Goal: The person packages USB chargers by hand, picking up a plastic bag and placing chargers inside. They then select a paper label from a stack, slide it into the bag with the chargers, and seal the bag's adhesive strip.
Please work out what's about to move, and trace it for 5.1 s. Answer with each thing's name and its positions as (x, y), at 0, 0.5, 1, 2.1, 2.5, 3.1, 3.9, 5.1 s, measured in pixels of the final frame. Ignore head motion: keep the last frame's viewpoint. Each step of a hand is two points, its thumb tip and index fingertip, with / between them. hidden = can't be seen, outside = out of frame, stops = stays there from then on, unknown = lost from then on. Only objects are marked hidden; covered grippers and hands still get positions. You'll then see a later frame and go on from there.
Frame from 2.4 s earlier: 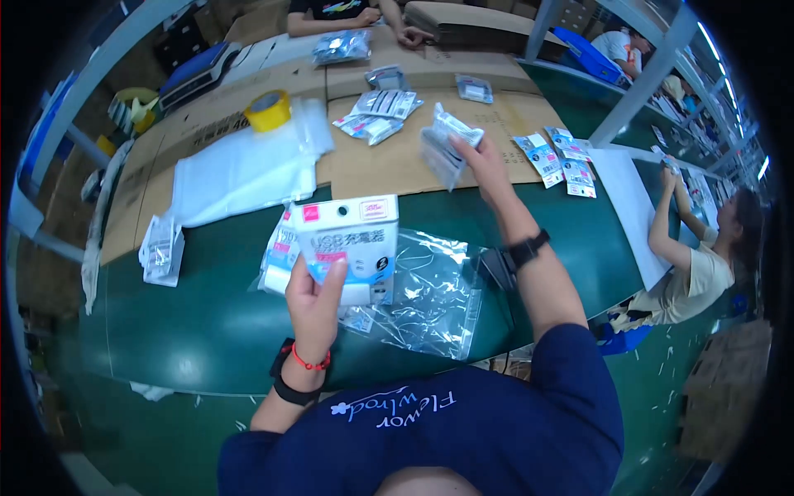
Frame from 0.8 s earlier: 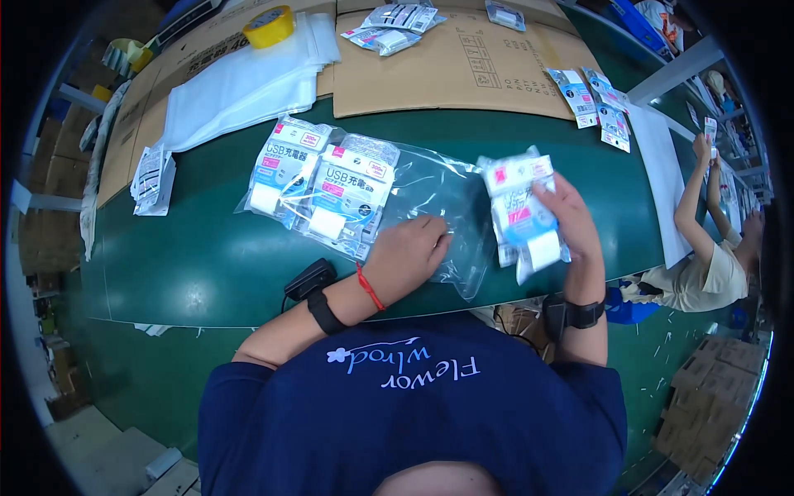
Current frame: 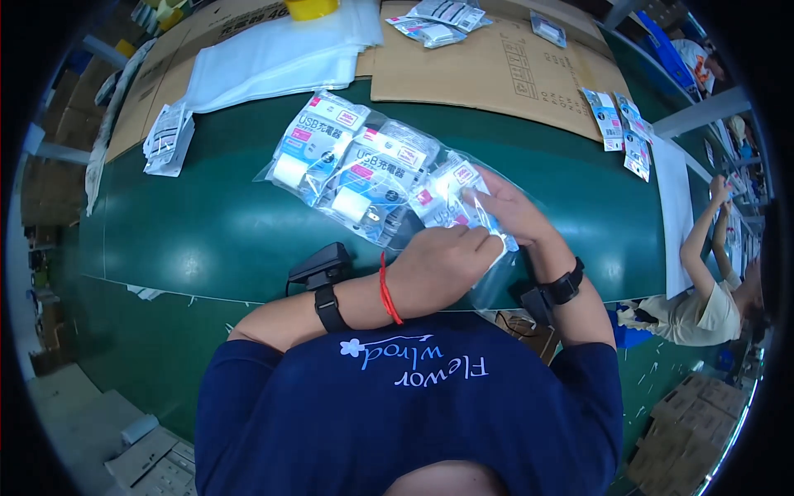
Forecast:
bunch of USB charger packets: (462, 208) (422, 195) (382, 181) (372, 167) stops
white printed paper label: hidden hidden hidden hidden hidden (159, 140) (155, 137) (144, 95)
left hand: (480, 256)/(477, 253) (475, 267)/(482, 255) (487, 271)/(492, 261) (403, 219)/(396, 163) (400, 218)/(394, 158) (210, 167)/(200, 156) (183, 145)/(171, 141) (156, 100)/(157, 96)
right hand: (459, 199)/(443, 179) (449, 208)/(443, 208) (415, 188)/(410, 193) (487, 231)/(469, 220) (573, 466)/(535, 473) (582, 167)/(579, 187) (569, 175)/(565, 190) (569, 174)/(564, 186)

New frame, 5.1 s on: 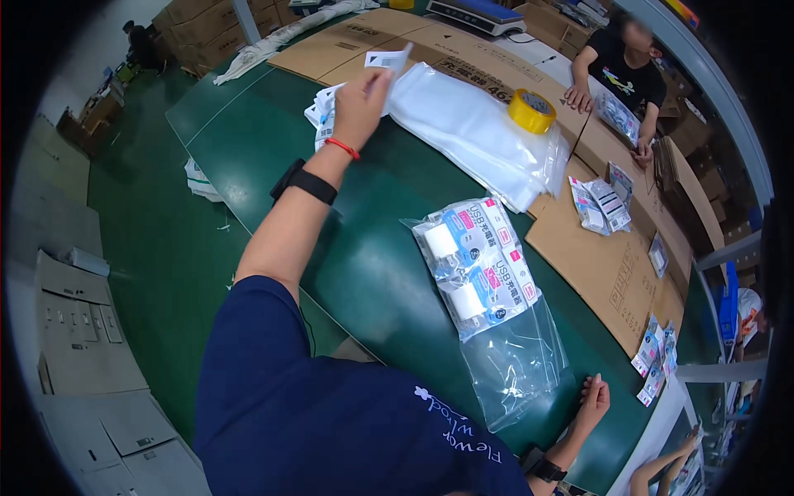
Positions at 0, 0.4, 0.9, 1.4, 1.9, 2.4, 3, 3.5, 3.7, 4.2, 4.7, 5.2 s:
white printed paper label: (387, 64) (546, 212) (575, 305) (547, 343) (562, 402) (525, 393) (529, 424) (527, 372) (522, 357) (518, 366) (508, 305) (493, 282)
left hand: (388, 77)/(387, 73) (522, 269)/(538, 255) (542, 316)/(550, 287) (512, 318)/(512, 320) (505, 296)/(508, 291) (473, 261)/(477, 255) (459, 257)/(462, 253) (459, 263)/(462, 259) (453, 260)/(456, 258) (431, 260)/(433, 256) (445, 269)/(446, 264) (453, 216)/(456, 203)
right hand: (599, 375)/(589, 381) (610, 366)/(592, 325) (584, 331)/(575, 312) (598, 362)/(614, 342) (578, 423)/(577, 419) (538, 408)/(531, 407) (545, 441)/(537, 443) (539, 397)/(530, 391) (538, 379)/(528, 373) (538, 383)/(532, 377) (524, 342)/(515, 329) (518, 329)/(509, 327)

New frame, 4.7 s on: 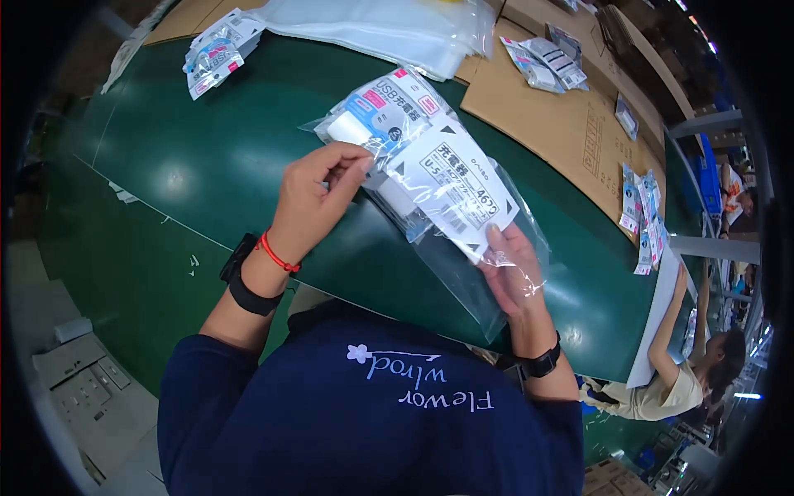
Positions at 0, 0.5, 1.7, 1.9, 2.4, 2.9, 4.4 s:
clear plastic bag with chargers: (437, 192) (445, 185) (435, 180) (443, 191) (443, 191) (462, 192) (465, 194)
white printed paper label: (457, 188) (429, 164) (423, 138) (430, 131) (430, 131) (432, 120) (413, 119)
left hand: (366, 166)/(366, 160) (356, 102)/(361, 89) (370, 107)/(370, 86) (384, 119)/(380, 82) (447, 236)/(475, 191) (452, 209)/(475, 156) (481, 310)/(487, 303)
right hand: (493, 228)/(478, 215) (481, 214)/(469, 214) (451, 193)/(451, 191) (461, 222)/(461, 206) (529, 274)/(550, 251) (578, 279)/(578, 263) (520, 298)/(523, 297)

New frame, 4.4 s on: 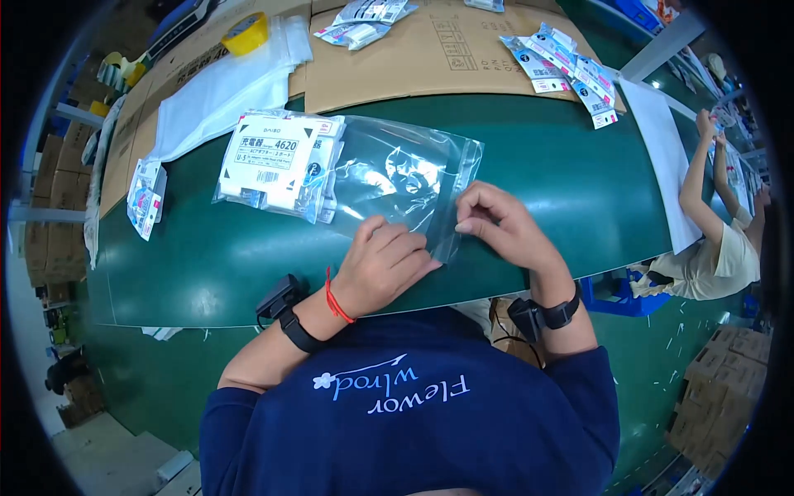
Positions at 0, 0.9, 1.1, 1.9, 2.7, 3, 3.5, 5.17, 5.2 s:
clear plastic bag with chargers: (347, 176) (349, 180) (348, 180) (346, 177) (363, 173) (362, 173) (342, 171) (307, 218) (307, 217)
white printed paper label: (269, 159) (269, 159) (269, 159) (269, 159) (269, 159) (269, 159) (274, 154) (264, 177) (266, 176)
thin adhesive backing strip: (464, 198) (458, 207) (469, 222) (508, 139) (520, 291) hidden hidden hidden hidden
left hand: (431, 265)/(427, 256) (428, 266)/(422, 260) (428, 265)/(423, 259) (423, 266)/(417, 261) (405, 276)/(405, 262) (380, 262)/(375, 246) (340, 232)/(338, 225) (301, 272)/(307, 248) (302, 274)/(312, 250)
right hand: (458, 231)/(461, 228) (467, 205)/(472, 202) (483, 208)/(486, 205) (554, 120)/(545, 116) (531, 287)/(536, 285) (582, 277)/(590, 269) (666, 167)/(674, 155) (366, 232)/(324, 225) (365, 236)/(324, 228)

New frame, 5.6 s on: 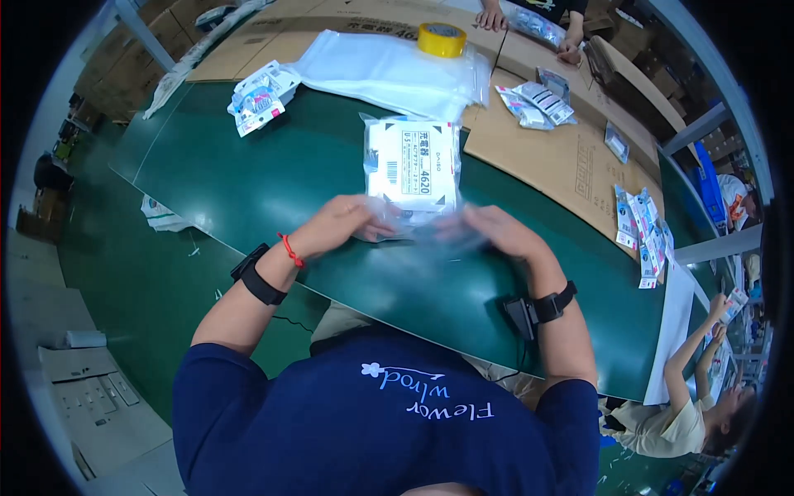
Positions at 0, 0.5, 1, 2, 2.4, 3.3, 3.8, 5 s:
clear plastic bag with chargers: (413, 184) (417, 168) (418, 165) (418, 164) (415, 162) (419, 188) (420, 135) (503, 38)
white printed paper label: (413, 164) (414, 156) (416, 159) (429, 155) (420, 152) (400, 185) hidden hidden
left hand: (382, 205)/(395, 214) (372, 115)/(382, 122) (372, 110)/(380, 111) (404, 124)/(411, 107) (346, 104)/(357, 109) (394, 145)/(412, 159) (392, 108)/(421, 105) (401, 113)/(395, 101)
right hand: (461, 216)/(446, 219) (482, 133)/(477, 136) (481, 124)/(474, 134) (500, 118)/(512, 111) (431, 123)/(431, 96) (508, 161)/(507, 143) (494, 211)/(486, 193) (489, 219)/(478, 201)

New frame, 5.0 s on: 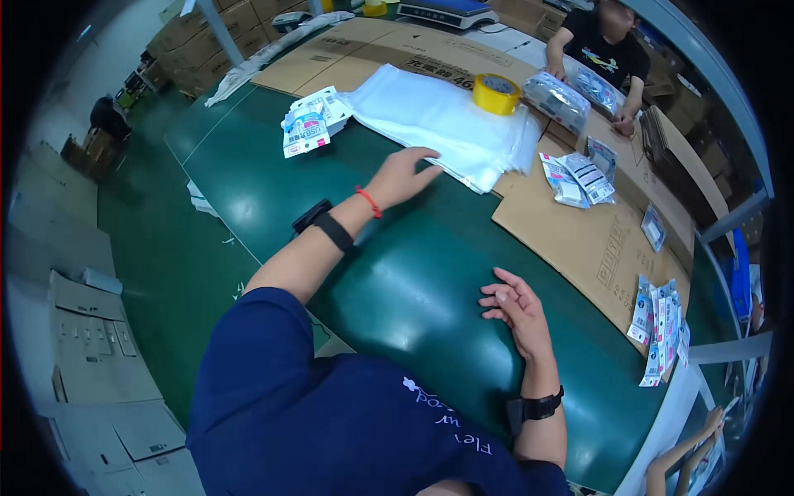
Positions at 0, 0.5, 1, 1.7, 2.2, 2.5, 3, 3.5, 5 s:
empty clear plastic bag: (440, 124) (440, 124) (449, 124) (439, 200) (453, 277) (456, 271) (462, 269) stops
left hand: (440, 170)/(437, 156) (495, 129)/(490, 113) (489, 105)/(481, 105) (476, 241)/(478, 232) (427, 261)/(435, 227) (419, 242)/(431, 211) (420, 237)/(435, 209) (449, 237)/(461, 205) (476, 298)/(490, 269)
right hand: (501, 293)/(496, 272) (502, 296)/(497, 277) (496, 303)/(488, 283) (512, 315)/(497, 289) (512, 333)/(525, 302) (558, 343)/(578, 314) (514, 334)/(546, 307) (558, 300)/(576, 283) (632, 228)/(640, 215)

